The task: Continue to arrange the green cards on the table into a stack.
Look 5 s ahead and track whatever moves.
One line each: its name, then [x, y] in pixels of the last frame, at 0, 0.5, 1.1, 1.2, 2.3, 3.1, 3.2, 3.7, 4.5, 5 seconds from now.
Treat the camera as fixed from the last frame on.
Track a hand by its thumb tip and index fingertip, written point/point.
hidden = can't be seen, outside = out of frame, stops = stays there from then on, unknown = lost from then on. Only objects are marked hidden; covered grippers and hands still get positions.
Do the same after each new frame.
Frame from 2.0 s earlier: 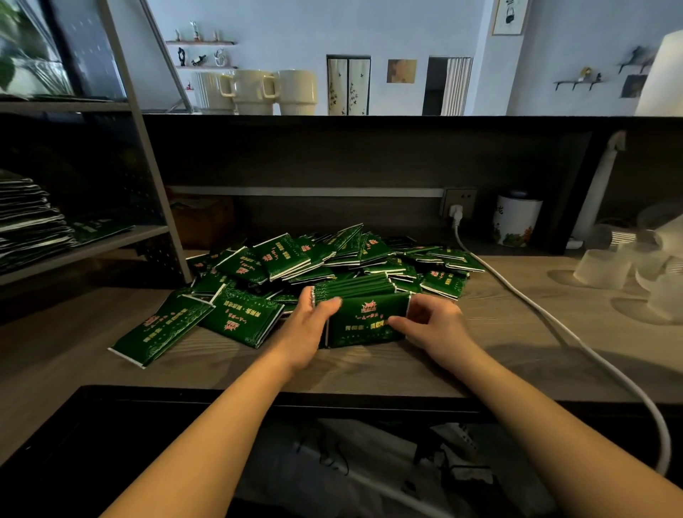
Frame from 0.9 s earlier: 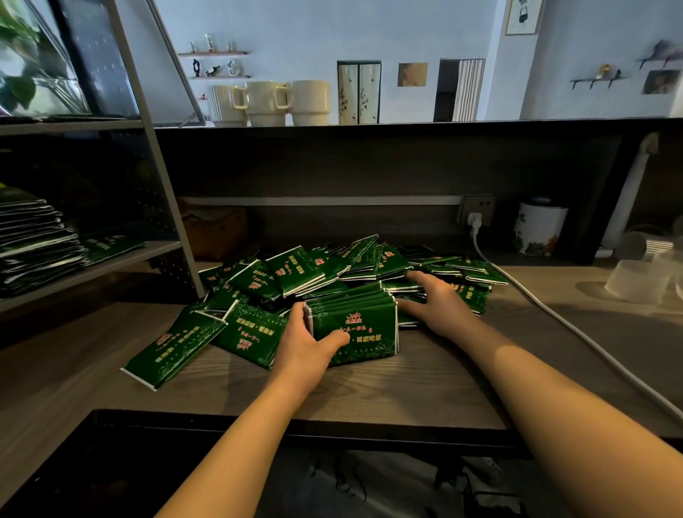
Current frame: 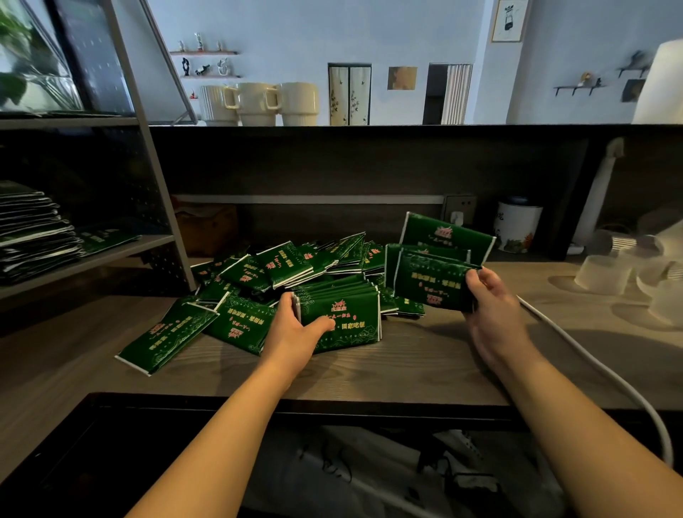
stack of green packets: [339, 315] [330, 317] [364, 325] [363, 324] [361, 323] [359, 323] [358, 322] [346, 318] [367, 330] [373, 329]
small bunch of green packets: [438, 265] [392, 298] [384, 301] [394, 294] [372, 331] hidden hidden hidden hidden hidden
green packet: hidden hidden hidden hidden [409, 290] [422, 296] [455, 294] [399, 328] [370, 342] hidden
left hand: [334, 314]/[301, 290] [328, 301]/[302, 288] [356, 324]/[299, 284] [356, 323]/[300, 284] [356, 325]/[303, 285] [348, 320]/[301, 286] [348, 320]/[301, 286] [355, 316]/[306, 286] [365, 355]/[336, 299] [366, 356]/[336, 298]
right hand: [467, 276]/[459, 270] [425, 297]/[410, 287] [411, 294]/[400, 287] [422, 287]/[412, 279] [405, 335]/[402, 312] [443, 294]/[436, 286] [469, 282]/[463, 274] [412, 316]/[402, 298] [369, 365]/[371, 299] [377, 356]/[391, 300]

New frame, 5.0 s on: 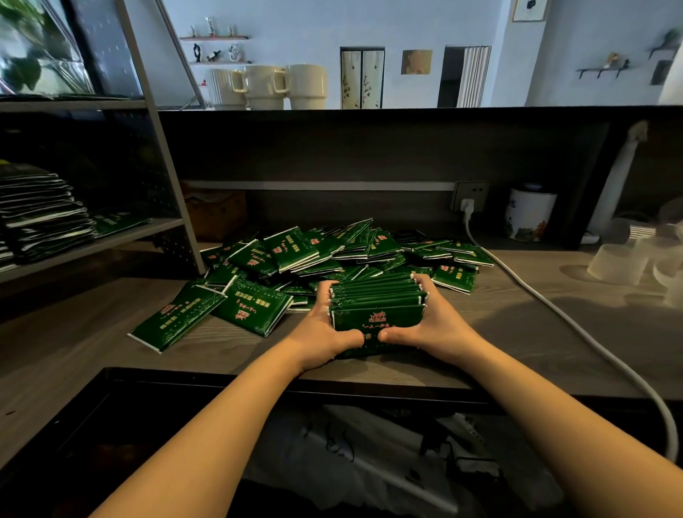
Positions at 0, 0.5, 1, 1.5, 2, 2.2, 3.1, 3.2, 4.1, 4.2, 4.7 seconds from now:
stack of green packets: [377, 314] [369, 310] [369, 306] [368, 306] [369, 306] [369, 307] [368, 307] [366, 307] [377, 317] [374, 315] [358, 306]
green packet: [455, 278] [455, 278] [453, 277] [455, 280] [443, 265] [441, 280] [476, 272] [448, 283] [378, 331] hidden hidden
left hand: [369, 340]/[341, 283] [365, 323]/[335, 287] [360, 312]/[326, 274] [370, 313]/[329, 275] [367, 312]/[327, 274] [366, 312]/[329, 280] [369, 311]/[331, 281] [370, 315]/[333, 287] [362, 332]/[338, 279] [362, 330]/[336, 285] [350, 314]/[319, 277]
right hand: [380, 340]/[396, 286] [421, 276]/[422, 279] [430, 288]/[444, 269] [456, 296]/[458, 290] [462, 289]/[442, 284] [457, 293]/[446, 282] [489, 278]/[482, 268] [467, 281]/[452, 268] [377, 344]/[393, 278] [378, 330]/[396, 276] [402, 302]/[413, 277]

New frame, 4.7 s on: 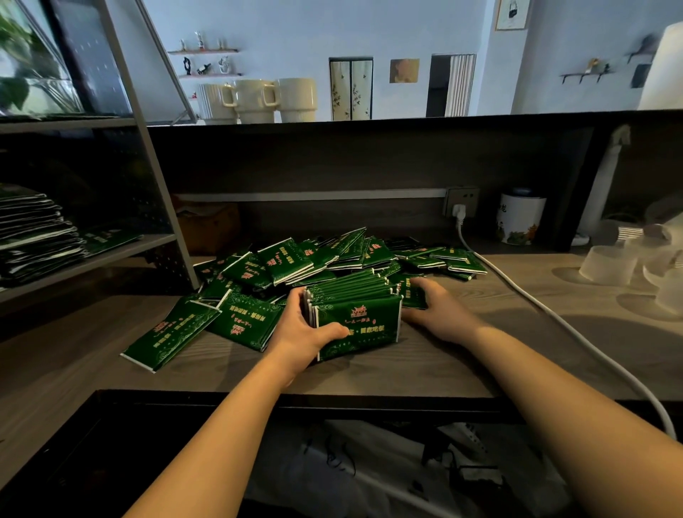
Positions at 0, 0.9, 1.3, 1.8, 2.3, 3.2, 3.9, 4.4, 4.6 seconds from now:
stack of green packets: [354, 316] [354, 316] [353, 316] [357, 318] [363, 319] [352, 329] [300, 300] [303, 305] [303, 305]
green packet: [411, 290] [408, 288] [424, 271] [460, 281] [370, 331] hidden hidden hidden hidden
green packet: hidden hidden hidden hidden hidden [377, 253] [376, 251] [376, 261] [377, 267]
left hand: [346, 325]/[314, 288] [346, 324]/[315, 291] [346, 324]/[315, 290] [361, 336]/[321, 292] [374, 338]/[321, 283] [343, 344]/[317, 297] [302, 312]/[272, 283] stops
right hand: [398, 310]/[408, 284] [421, 310]/[422, 309] [453, 270]/[459, 273] [462, 282]/[449, 268] [387, 339]/[398, 302] [372, 326]/[378, 281] [373, 269]/[377, 250] [379, 270]/[391, 260] [392, 275]/[392, 274]

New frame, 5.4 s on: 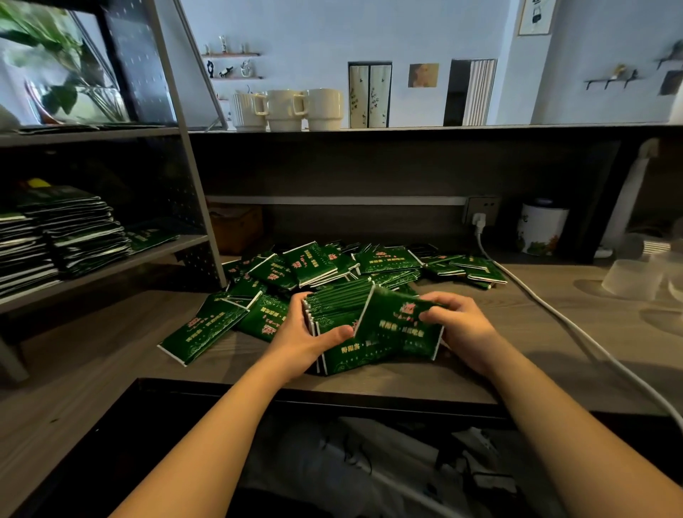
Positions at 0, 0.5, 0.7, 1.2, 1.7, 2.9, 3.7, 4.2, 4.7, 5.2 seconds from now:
stack of green packets: [344, 325] [358, 326] [359, 328] [366, 338] [339, 313] [338, 318] [361, 320] [360, 299] [365, 306] [362, 312]
green packet: [400, 323] [374, 340] [369, 344] hidden hidden hidden hidden hidden hidden hidden
green packet: hidden hidden hidden hidden hidden [398, 307] [368, 340] hidden hidden hidden
left hand: [359, 325]/[317, 287] [358, 342]/[314, 286] [360, 349]/[317, 288] [362, 357]/[335, 297] [335, 328]/[307, 293] [348, 329]/[302, 288] [368, 356]/[324, 287] [362, 324]/[324, 286] [373, 298]/[345, 265] [360, 294]/[336, 259]
right hand: [419, 317]/[412, 304] [388, 329]/[399, 307] [380, 341]/[392, 303] [373, 358]/[387, 285] [384, 292]/[391, 271] [413, 312]/[408, 292] [378, 348]/[380, 321] [371, 308]/[362, 300] [354, 327]/[373, 272] [351, 326]/[378, 269]

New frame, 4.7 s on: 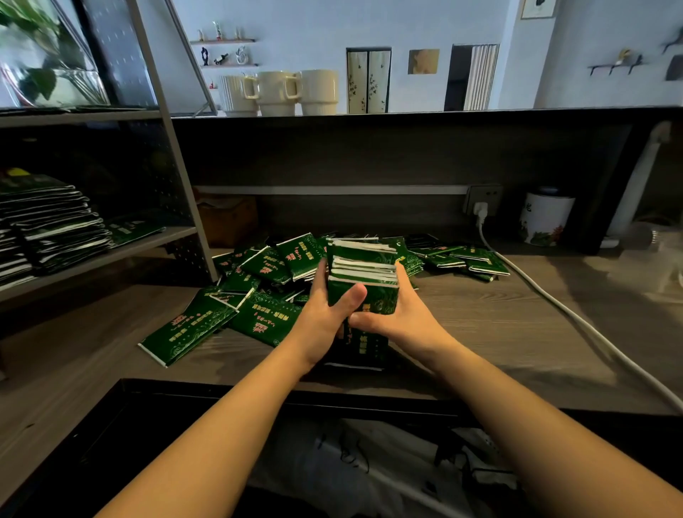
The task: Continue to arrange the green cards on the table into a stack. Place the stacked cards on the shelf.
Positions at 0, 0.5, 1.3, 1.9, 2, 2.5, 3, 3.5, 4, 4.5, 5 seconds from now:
stack of green packets: [361, 302] [358, 308] [353, 311] [313, 281] [285, 279] [191, 291] [213, 326] [211, 335] [185, 286] [151, 226] [140, 193]
left hand: [369, 294]/[340, 258] [354, 290]/[331, 252] [348, 276]/[331, 266] [308, 273]/[304, 261] [279, 271]/[278, 262] [176, 301]/[201, 281] [205, 352]/[221, 279] [184, 379]/[181, 299] [154, 265]/[156, 253] [130, 226]/[140, 216] [119, 179]/[136, 191]
right hand: [350, 324]/[369, 265] [345, 324]/[375, 262] [338, 321]/[363, 272] [317, 237]/[285, 263] [294, 239]/[259, 266] [162, 248]/[208, 262] [195, 353]/[185, 259] [196, 360]/[199, 291] [159, 295]/[182, 273] [133, 199]/[122, 230] [144, 170]/[137, 181]

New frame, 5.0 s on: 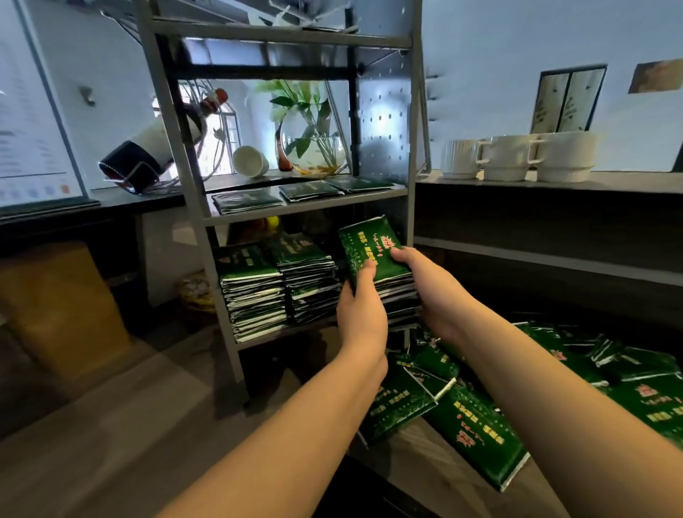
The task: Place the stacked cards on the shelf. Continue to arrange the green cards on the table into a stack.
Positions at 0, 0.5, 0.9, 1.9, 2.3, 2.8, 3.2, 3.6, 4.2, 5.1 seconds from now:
stack of green packets: [379, 269] [366, 254] [355, 255] [352, 262] [344, 262] [351, 265] stops
green packet: [397, 404] [397, 404] [397, 404] [397, 404] [397, 404] [397, 404] [397, 404] [393, 402] [379, 398] [416, 408]
green packet: [477, 433] [477, 433] [477, 433] [477, 433] [477, 433] [477, 433] [477, 433] [467, 431] [462, 415] [472, 440]
left hand: [371, 260]/[375, 266] [358, 244]/[350, 262] [350, 252]/[340, 268] [352, 294]/[346, 302] [351, 292]/[350, 300] [386, 320]/[389, 325] [400, 369]/[400, 371] [389, 411]/[379, 390] [376, 414]/[363, 374] [408, 396]/[418, 387]
right hand: [390, 250]/[377, 256] [376, 231]/[364, 243] [362, 224]/[361, 244] [368, 225]/[364, 232] [364, 222]/[365, 231] [383, 263]/[386, 251] [441, 358]/[448, 323] [457, 450]/[472, 409] [486, 440]/[499, 425] [492, 440]/[492, 434]

